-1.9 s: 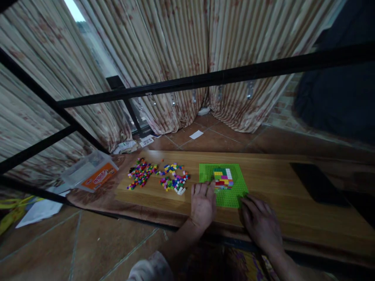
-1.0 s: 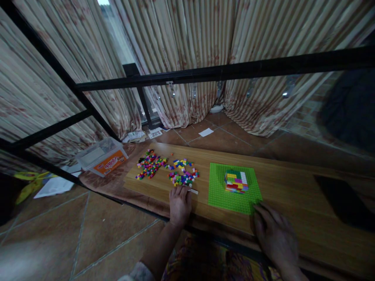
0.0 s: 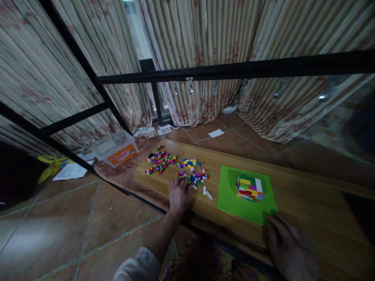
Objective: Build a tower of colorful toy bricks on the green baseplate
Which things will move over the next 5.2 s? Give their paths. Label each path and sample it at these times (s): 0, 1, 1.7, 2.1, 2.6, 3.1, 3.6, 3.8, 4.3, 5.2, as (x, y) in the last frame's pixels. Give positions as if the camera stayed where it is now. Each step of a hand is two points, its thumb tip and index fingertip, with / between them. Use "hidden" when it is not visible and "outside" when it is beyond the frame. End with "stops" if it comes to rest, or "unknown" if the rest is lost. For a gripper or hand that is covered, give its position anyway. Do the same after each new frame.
left hand: (190, 185)/(190, 182) (188, 186)/(189, 185) (186, 185)/(190, 179) (190, 186)/(194, 184) (195, 179)/(198, 175) (202, 176)/(202, 177) (197, 180)/(203, 177) (196, 179)/(201, 178) (200, 177)/(201, 177) (223, 215)/(220, 211)
right hand: (268, 230)/(268, 219) (268, 229)/(268, 218) (269, 230)/(268, 219) (269, 230)/(269, 219) (269, 230)/(268, 218) (268, 226)/(267, 217) (268, 227)/(267, 217) (268, 228)/(267, 217) (267, 228)/(267, 217) (219, 222)/(218, 211)

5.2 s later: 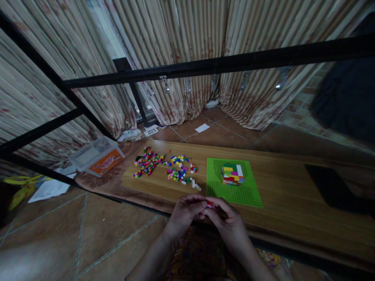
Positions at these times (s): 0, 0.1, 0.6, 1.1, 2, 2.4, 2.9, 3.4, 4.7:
small red brick: (209, 205) (211, 206) (213, 210) (205, 197) (196, 182) stops
small purple-blue brick: hidden hidden (208, 210) (202, 202) (195, 191) (216, 180) (225, 184) (226, 184) (225, 174)
left hand: (208, 203)/(207, 201) (209, 204)/(207, 203) (210, 209)/(207, 208) (193, 203)/(190, 201) (197, 193)/(196, 188) (218, 182)/(217, 177) (227, 185)/(223, 185) (230, 182)/(225, 184) (227, 190)/(228, 176)
right hand: (206, 210)/(205, 201) (208, 211)/(206, 203) (212, 214)/(209, 207) (206, 193)/(203, 192) (211, 197)/(206, 193) (239, 208)/(234, 203) (231, 191)/(228, 182) (229, 187)/(225, 182) (232, 175)/(233, 168)

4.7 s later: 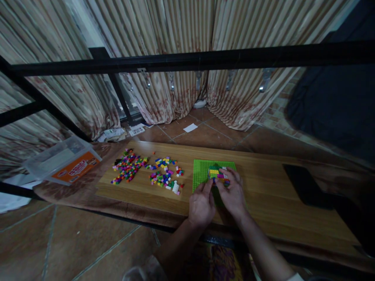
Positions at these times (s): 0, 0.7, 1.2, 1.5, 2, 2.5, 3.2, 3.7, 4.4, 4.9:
small blue brick: hidden hidden hidden hidden hidden hidden (201, 225) (221, 218) (221, 225) (218, 201)
left hand: (213, 195)/(214, 179) (209, 198)/(209, 181) (162, 192)/(165, 187) (165, 180)/(169, 176) (166, 178)/(169, 173) (166, 176)/(170, 175) (204, 229)/(202, 227) (183, 212)/(184, 211) (166, 177)/(169, 176) (204, 200)/(206, 197)
right hand: (217, 178)/(219, 171) (218, 179)/(219, 170) (247, 196)/(248, 187) (249, 205)/(249, 198) (246, 207)/(245, 200) (247, 207)/(247, 200) (200, 232)/(199, 226) (222, 222)/(220, 216) (223, 227)/(220, 221) (219, 205)/(220, 201)

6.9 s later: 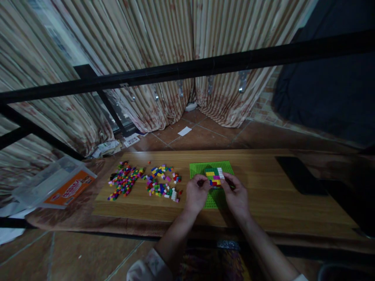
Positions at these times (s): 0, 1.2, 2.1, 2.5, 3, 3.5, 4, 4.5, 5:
long white brick: (175, 196) (175, 196) (175, 196) (175, 196) (184, 197) (211, 212) (221, 188) (208, 170) (208, 170)
left hand: (209, 182)/(209, 182) (144, 185)/(147, 186) (141, 183)/(144, 181) stops
right hand: (222, 179)/(221, 174) (202, 173)/(205, 171) (174, 204)/(175, 190) (174, 203)/(174, 195) (181, 203)/(180, 195) (216, 209)/(210, 208) (218, 188)/(219, 184) (207, 169)/(204, 167) (208, 170)/(204, 169)

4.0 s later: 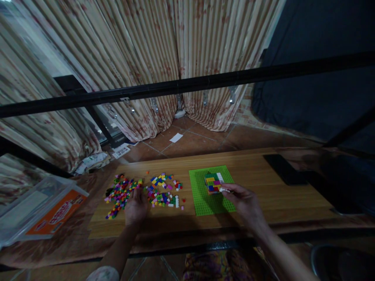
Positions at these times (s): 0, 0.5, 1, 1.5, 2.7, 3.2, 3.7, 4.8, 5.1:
long white brick: (224, 190) (209, 173) stops
long white brick: (177, 201) (177, 201) (177, 201) (177, 201) (177, 201) (178, 204) (178, 206) (205, 198) (217, 185)
left hand: (142, 194)/(143, 191) (142, 194)/(143, 191) (142, 194)/(143, 191) (142, 195)/(143, 191) (143, 199)/(144, 189) (145, 200)/(148, 185) (146, 199)/(150, 188) stops
right hand: (222, 190)/(221, 186) (208, 173)/(204, 172) (208, 174)/(205, 173) (208, 174)/(204, 170) (177, 208)/(176, 203) (180, 205)/(175, 205) (182, 207)/(176, 206) (206, 201)/(203, 198) (220, 186)/(216, 184)

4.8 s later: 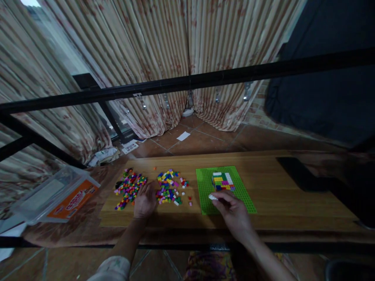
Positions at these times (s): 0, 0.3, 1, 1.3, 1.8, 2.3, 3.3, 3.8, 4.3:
long white brick: (213, 197) (225, 184) (218, 176) stops
right hand: (214, 200)/(210, 196) (229, 186)/(224, 184) (219, 176)/(215, 176) (219, 175)/(215, 176) (220, 178)/(214, 176) (219, 165)/(216, 168) (219, 168)/(217, 172) (196, 210)/(192, 208) (189, 205)/(190, 206)

